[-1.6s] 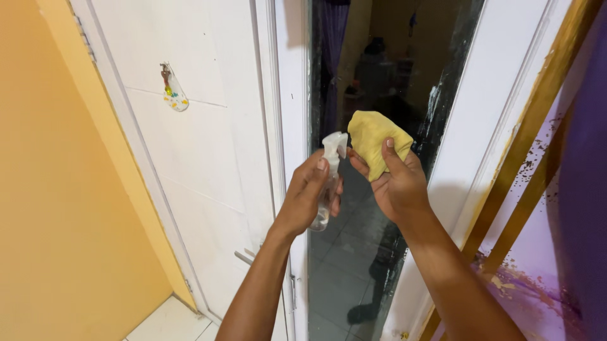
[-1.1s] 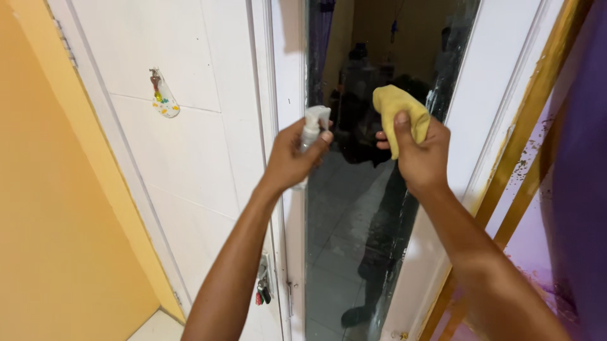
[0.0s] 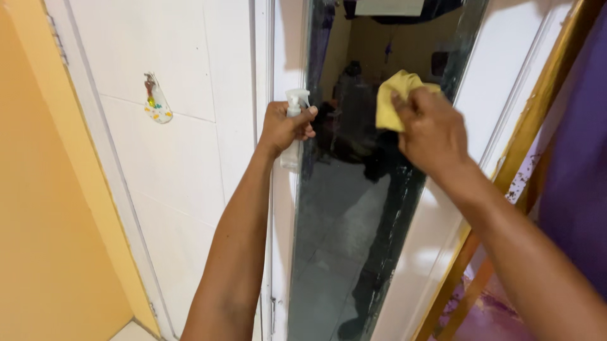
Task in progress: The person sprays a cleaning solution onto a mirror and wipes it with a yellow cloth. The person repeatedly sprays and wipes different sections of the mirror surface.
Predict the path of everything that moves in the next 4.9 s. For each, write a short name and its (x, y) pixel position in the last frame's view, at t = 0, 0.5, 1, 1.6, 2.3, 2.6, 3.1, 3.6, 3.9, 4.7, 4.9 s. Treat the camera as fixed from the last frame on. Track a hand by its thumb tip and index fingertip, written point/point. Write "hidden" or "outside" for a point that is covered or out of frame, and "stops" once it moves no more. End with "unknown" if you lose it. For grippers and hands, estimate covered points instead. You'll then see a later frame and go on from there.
yellow cloth: (400, 99) (401, 99) (402, 104) (401, 109) (412, 95) (393, 133) (393, 128) (405, 104) (390, 141) (407, 105) (387, 135)
right hand: (410, 128)/(395, 98) (404, 126)/(392, 96) (408, 128)/(394, 102) (411, 135)/(393, 107) (416, 124)/(402, 93) (400, 160)/(384, 133) (402, 153)/(385, 127) (412, 128)/(396, 102) (406, 159)/(384, 138) (412, 131)/(398, 107) (395, 162)/(379, 135)

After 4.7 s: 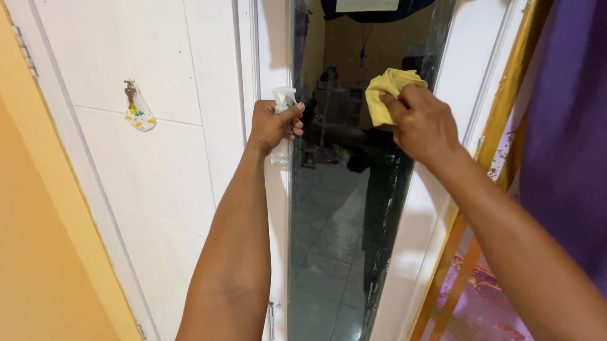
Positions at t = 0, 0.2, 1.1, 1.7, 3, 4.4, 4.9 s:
yellow cloth: (392, 94) (375, 124) (393, 84) (400, 64) (396, 88) (364, 102) (342, 124)
right hand: (398, 118)/(383, 96) (384, 150)/(367, 125) (399, 115)/(383, 88) (405, 92)/(389, 61) (400, 115)/(385, 87) (375, 119)/(356, 99) (355, 140)/(337, 124)

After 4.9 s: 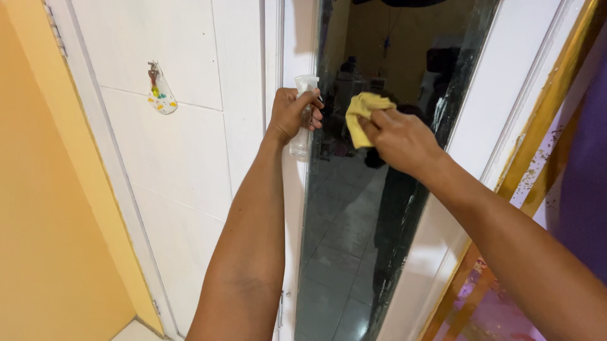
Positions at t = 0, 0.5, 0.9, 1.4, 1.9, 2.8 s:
yellow cloth: (367, 116) (373, 89) (397, 40) (368, 88) (349, 124) (380, 44)
right hand: (380, 133)/(361, 116) (384, 116)/(366, 90) (400, 71)/(385, 43) (379, 104)/(362, 89) (364, 133)/(344, 119) (384, 76)/(368, 51)

